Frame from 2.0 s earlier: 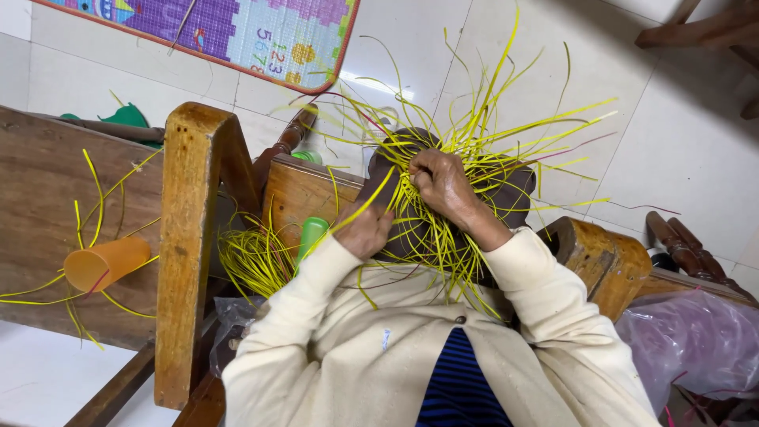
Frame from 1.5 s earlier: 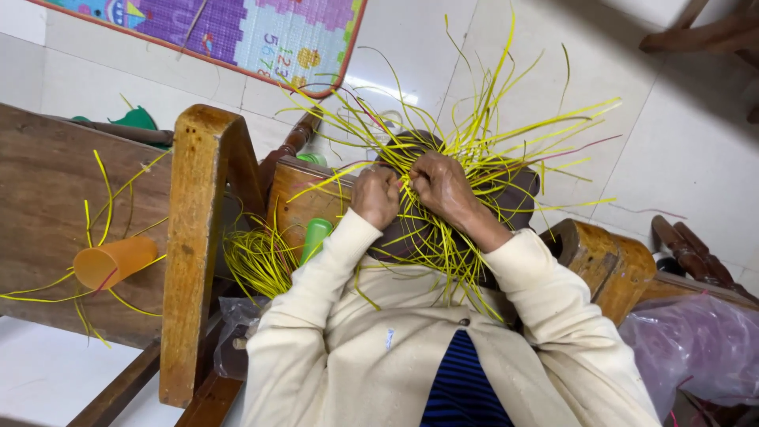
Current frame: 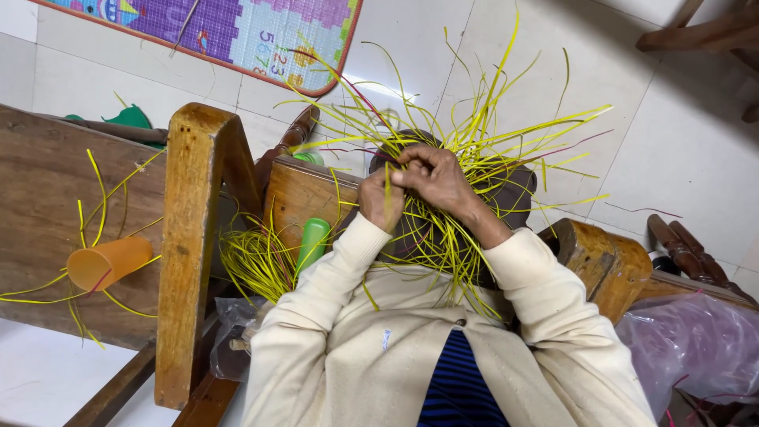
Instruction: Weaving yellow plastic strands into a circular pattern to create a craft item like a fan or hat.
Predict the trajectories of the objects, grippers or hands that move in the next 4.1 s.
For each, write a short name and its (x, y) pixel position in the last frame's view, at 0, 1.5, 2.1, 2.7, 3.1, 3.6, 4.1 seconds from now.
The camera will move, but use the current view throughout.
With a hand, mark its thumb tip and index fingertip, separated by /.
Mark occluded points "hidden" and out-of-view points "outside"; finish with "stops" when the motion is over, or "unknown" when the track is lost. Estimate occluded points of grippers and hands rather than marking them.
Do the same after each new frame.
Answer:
right hand: (401, 170)/(397, 162) (411, 178)/(406, 172) (406, 180)/(398, 184) (501, 153)/(480, 158) (410, 179)/(413, 178) (408, 183)/(418, 191) (408, 184)/(417, 191)

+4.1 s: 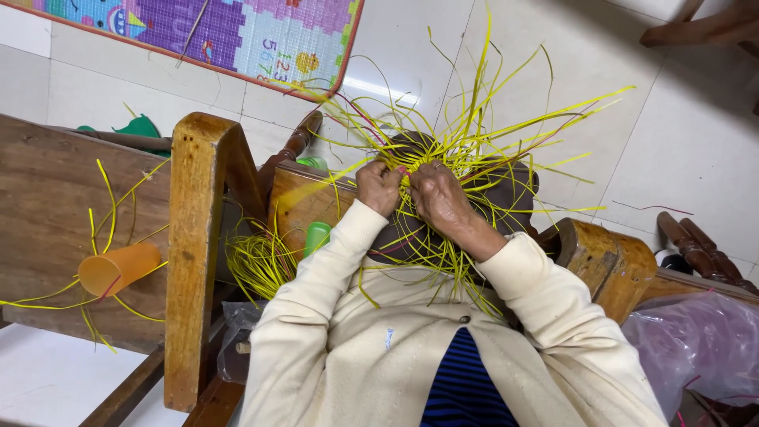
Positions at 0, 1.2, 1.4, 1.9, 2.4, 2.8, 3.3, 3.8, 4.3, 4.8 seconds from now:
yellow strand weaving: (429, 170) (427, 167) (428, 166) (424, 166) (427, 167) (427, 165) (437, 184) (447, 193) (431, 199) (430, 198)
left hand: (397, 167)/(396, 178) (388, 171)/(390, 174) (384, 167)/(385, 168) (360, 148)/(363, 150) (371, 181)/(385, 165) (356, 178)/(360, 155) (370, 228)/(364, 170) (460, 269)/(457, 235) (448, 286)/(440, 267) (447, 281)/(444, 263)
right hand: (407, 186)/(416, 193) (405, 185)/(414, 196) (404, 186)/(409, 192) (403, 188)/(410, 191) (407, 190)/(411, 194) (408, 194)/(412, 196) (422, 205)/(425, 195) (616, 334)/(648, 325) outside outside

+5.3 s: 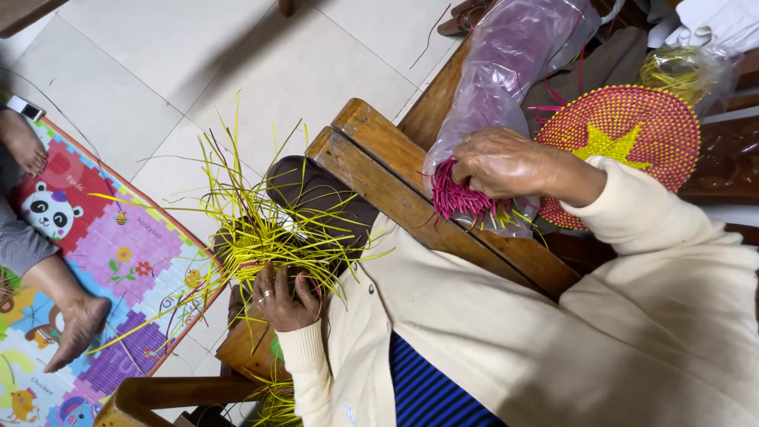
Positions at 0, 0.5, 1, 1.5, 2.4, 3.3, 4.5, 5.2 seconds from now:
single pink plastic strand: (463, 184) (415, 220) (175, 318) (168, 151) (162, 319) (184, 192) (179, 313) (129, 276)
left hand: (300, 273)/(287, 264) (288, 283)/(275, 264) (199, 355)/(200, 342) (164, 390)/(165, 379) (163, 328)/(169, 313) (218, 372)/(222, 358) (170, 304)/(185, 292) (119, 388)/(124, 375)
right hand: (470, 181)/(470, 183) (382, 206)/(389, 209) (74, 226)/(79, 225) outside (159, 304)/(156, 314) (133, 66)/(119, 71) (148, 293)/(137, 313) (125, 136)/(124, 140)

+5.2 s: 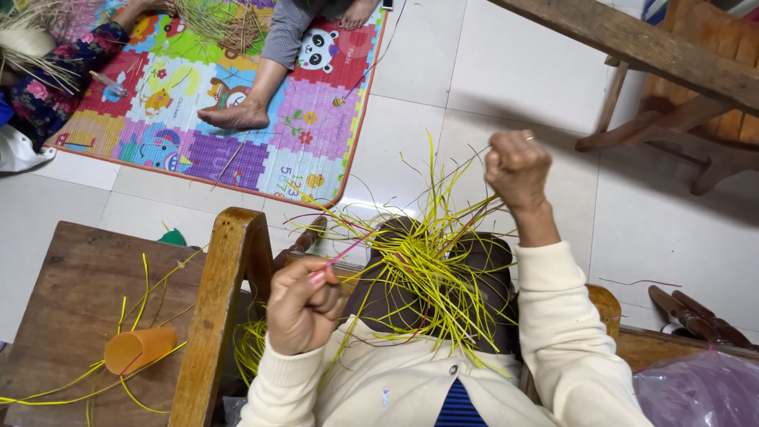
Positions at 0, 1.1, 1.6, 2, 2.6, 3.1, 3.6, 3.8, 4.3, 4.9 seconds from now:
single pink plastic strand: (397, 219) (446, 184) (251, 234) (434, 215) (389, 268) (405, 218) (393, 145) (396, 136) (372, 116) (358, 227)
left hand: (322, 276)/(335, 274) (205, 280)/(207, 271) (214, 260)/(223, 255) (366, 255)/(373, 258) (376, 280)/(392, 278) (293, 296)/(303, 287) (222, 250)/(227, 240) (327, 218)/(326, 211) (368, 211)/(374, 215) (273, 279)/(281, 277)
right hand: (496, 151)/(491, 151) (626, 140)/(611, 132) unknown

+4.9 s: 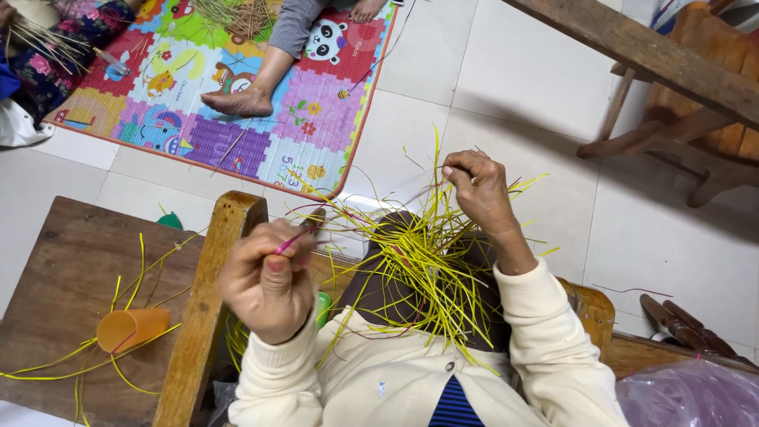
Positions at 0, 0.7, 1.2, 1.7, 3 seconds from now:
single pink plastic strand: (362, 213) (391, 229) (436, 235) (470, 210) (472, 194)
left hand: (278, 256)/(285, 256) (378, 230)/(379, 233) (375, 250)/(375, 248) (387, 248)/(385, 248) (381, 245)/(383, 250)
right hand: (448, 165)/(445, 167) (386, 228)/(382, 225) (388, 245)/(384, 247) (401, 251)/(396, 255) (382, 237)/(383, 230)

